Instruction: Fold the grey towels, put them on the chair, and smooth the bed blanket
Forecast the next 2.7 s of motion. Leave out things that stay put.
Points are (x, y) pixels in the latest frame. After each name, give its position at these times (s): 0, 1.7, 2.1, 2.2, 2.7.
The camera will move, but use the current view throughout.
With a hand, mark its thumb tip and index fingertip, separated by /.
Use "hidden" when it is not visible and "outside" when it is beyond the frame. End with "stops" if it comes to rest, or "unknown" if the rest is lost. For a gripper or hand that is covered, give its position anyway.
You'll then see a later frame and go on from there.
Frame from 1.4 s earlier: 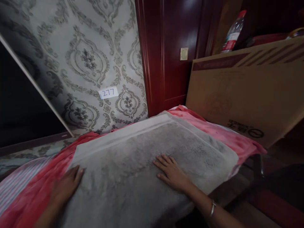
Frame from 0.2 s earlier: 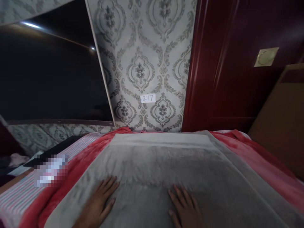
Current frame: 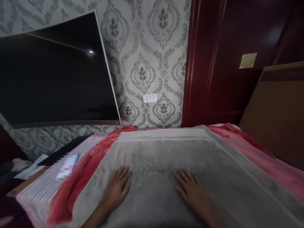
grey towel: (159, 165) (172, 187) (176, 200) (169, 187) (167, 182)
left hand: (128, 183)/(132, 172) (78, 209)/(77, 214) (76, 210)/(76, 217) (76, 212)/(77, 216) (109, 172)/(107, 162)

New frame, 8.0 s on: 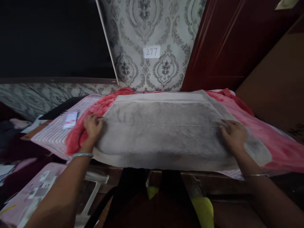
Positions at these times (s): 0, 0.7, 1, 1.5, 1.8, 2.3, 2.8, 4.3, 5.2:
grey towel: (161, 129) (160, 125) (160, 126) (161, 126) (167, 126) (166, 128) (166, 127) (162, 127) (158, 125)
left hand: (103, 119)/(104, 120) (134, 126)/(134, 127) (133, 125)/(133, 127) (131, 123)/(133, 125) (133, 125)/(134, 127) (134, 126)/(133, 127) (96, 124)/(94, 120) (100, 127)/(100, 127) (142, 126)/(143, 123)
right hand: (217, 125)/(216, 121) (175, 128)/(173, 128) (176, 127)/(175, 129) (178, 125)/(176, 127) (177, 127)/(175, 129) (155, 130)/(154, 131) (156, 129)/(155, 131) (156, 129)/(155, 130) (155, 126)/(154, 128)

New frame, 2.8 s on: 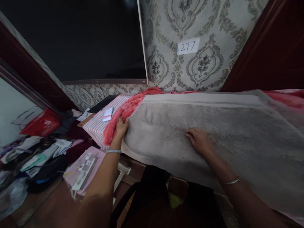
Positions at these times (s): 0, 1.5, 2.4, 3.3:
grey towel: (199, 133) (195, 132) (190, 129) (191, 127)
left hand: (127, 119)/(125, 115) (131, 123)/(130, 122) (172, 128)/(172, 125) (170, 126)/(168, 128)
right hand: (187, 133)/(184, 135) (187, 132)/(185, 134) (186, 130)/(184, 131) (242, 143)/(237, 138)

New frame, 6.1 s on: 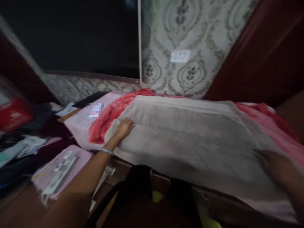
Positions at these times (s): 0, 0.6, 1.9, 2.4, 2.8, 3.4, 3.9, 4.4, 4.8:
grey towel: (183, 134) (171, 129) (174, 128) (175, 129) (175, 127) (176, 130) (177, 130) (179, 132) (185, 134)
left hand: (134, 126)/(133, 127) (135, 122)/(133, 124) (136, 122)/(134, 124) (164, 130)/(162, 129) (163, 129)/(162, 130) (168, 130)/(166, 130) (176, 133)/(175, 135) (176, 135)/(176, 136) (156, 131)/(156, 132)
right hand: (257, 156)/(250, 153) (268, 153)/(260, 148) (217, 142)/(216, 139) (216, 142)/(215, 138) (218, 141)/(217, 141) (205, 140)/(205, 137) (195, 137)/(195, 138) (181, 136)/(180, 137) (182, 137)/(181, 138)

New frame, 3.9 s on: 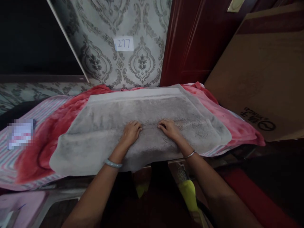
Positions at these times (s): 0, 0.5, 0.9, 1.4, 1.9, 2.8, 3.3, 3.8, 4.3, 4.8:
grey towel: (142, 125) (143, 126) (149, 126) (148, 126) (143, 125) (137, 127) stops
left hand: (141, 128)/(141, 130) (142, 129)/(142, 130) (121, 133)/(121, 134) (80, 140)/(81, 141) (114, 132)/(115, 131) (123, 129)/(121, 130) stops
right hand: (158, 126)/(158, 127) (146, 129)/(146, 130) (148, 129)/(147, 131) (147, 129)/(146, 131) (146, 128)/(145, 129) (201, 120)/(198, 119) (204, 122)/(202, 114) (204, 121)/(200, 117) stops

